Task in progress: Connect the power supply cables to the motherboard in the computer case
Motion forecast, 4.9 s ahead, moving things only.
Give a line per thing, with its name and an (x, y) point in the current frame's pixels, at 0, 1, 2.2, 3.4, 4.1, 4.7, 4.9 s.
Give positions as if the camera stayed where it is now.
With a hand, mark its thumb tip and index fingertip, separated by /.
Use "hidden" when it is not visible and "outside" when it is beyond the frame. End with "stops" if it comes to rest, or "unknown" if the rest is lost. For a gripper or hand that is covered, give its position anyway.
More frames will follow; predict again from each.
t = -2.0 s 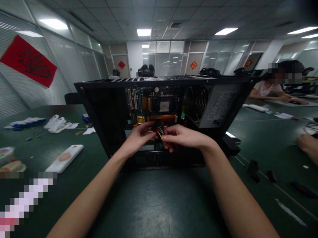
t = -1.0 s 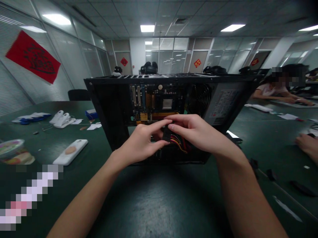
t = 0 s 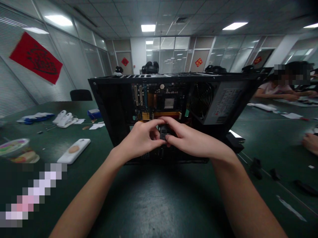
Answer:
left hand: (163, 141)/(168, 124) (152, 125)/(155, 121) (162, 126)/(161, 124) (171, 138)/(164, 144) (167, 137)/(162, 141) stops
right hand: (167, 137)/(155, 121) (165, 123)/(154, 119) (173, 131)/(173, 130) (174, 128)/(169, 125) (173, 127)/(172, 128) stops

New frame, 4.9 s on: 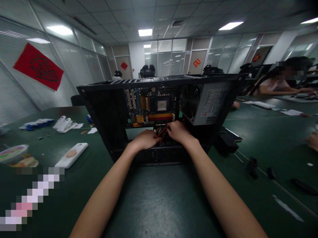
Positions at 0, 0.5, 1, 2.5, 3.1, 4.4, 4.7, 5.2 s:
left hand: (160, 139)/(157, 143) (161, 139)/(156, 141) (161, 138)/(157, 141) (157, 130)/(158, 130) (158, 130)/(159, 129) (164, 133)/(164, 136) (166, 142)/(159, 145) (164, 144)/(159, 147)
right hand: (168, 128)/(167, 131) (169, 129)/(167, 131) (168, 128)/(167, 131) (167, 127)/(166, 129) (167, 126)/(166, 128) (167, 126)/(167, 128) (166, 127)/(166, 129) (173, 148)/(181, 146)

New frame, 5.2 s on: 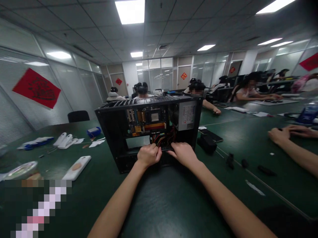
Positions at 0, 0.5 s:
left hand: (160, 149)/(156, 152) (148, 139)/(148, 147)
right hand: (167, 151)/(174, 149) (161, 155)/(167, 155)

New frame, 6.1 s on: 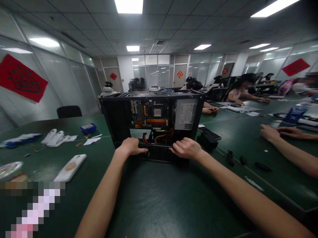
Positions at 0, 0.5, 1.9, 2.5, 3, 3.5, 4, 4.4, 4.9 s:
multicolored power cable bundle with black connector: (155, 139) (155, 139) (146, 144) (160, 137) (159, 137) (156, 138) (152, 134) (157, 139) (160, 139)
left hand: (148, 150)/(136, 148) (155, 159)/(152, 153) (145, 153)/(143, 139) (156, 136)/(153, 140) (156, 139)/(152, 129) (155, 143)/(149, 132) (153, 138)/(150, 128) (155, 144)/(151, 132) (154, 140)/(153, 129)
right hand: (172, 149)/(177, 149) (178, 148)/(184, 146) (149, 148)/(150, 146) (158, 131)/(155, 131) (158, 132)/(157, 134) (155, 137)/(151, 139) (152, 136)/(144, 129) (157, 134)/(147, 126) (159, 134)/(153, 134)

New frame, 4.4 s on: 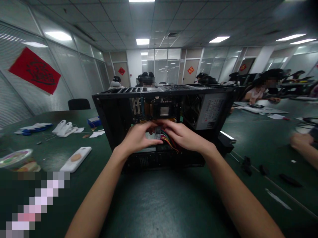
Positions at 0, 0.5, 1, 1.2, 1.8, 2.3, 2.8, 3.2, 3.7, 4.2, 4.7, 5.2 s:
left hand: (162, 143)/(158, 128) (160, 138)/(161, 125) (158, 131)/(159, 130) (160, 132)/(160, 131) (159, 133)/(160, 133) (158, 133)/(155, 132) (162, 135)/(158, 138) (161, 134)/(158, 138) (161, 134)/(158, 138) (161, 134)/(158, 137) (161, 134)/(158, 136) (161, 132)/(156, 135)
right hand: (165, 132)/(154, 122) (167, 132)/(160, 131) (174, 131)/(172, 130) (173, 133)/(172, 132) (172, 134)/(171, 133) (171, 136)/(170, 133) (170, 135)/(168, 133) (167, 132)/(165, 132) (168, 132)/(167, 132) (168, 133)/(167, 132) stops

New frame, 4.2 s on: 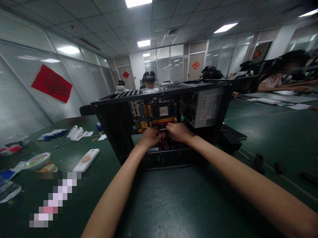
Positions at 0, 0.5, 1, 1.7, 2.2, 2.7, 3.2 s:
black open computer case: (161, 124) (161, 124) (161, 124) (161, 124) (161, 124) (161, 125) (150, 132)
left hand: (162, 134)/(160, 137) (162, 134)/(159, 136) (162, 131)/(158, 135) (162, 130)/(157, 134) (158, 131)/(156, 138) (154, 145)/(152, 150) (132, 127)/(137, 136)
right hand: (169, 132)/(168, 131) (168, 131)/(168, 130) (169, 131)/(170, 129) (171, 130)/(169, 130) (172, 131)/(169, 130) (182, 151)/(188, 152) (158, 159)/(164, 159)

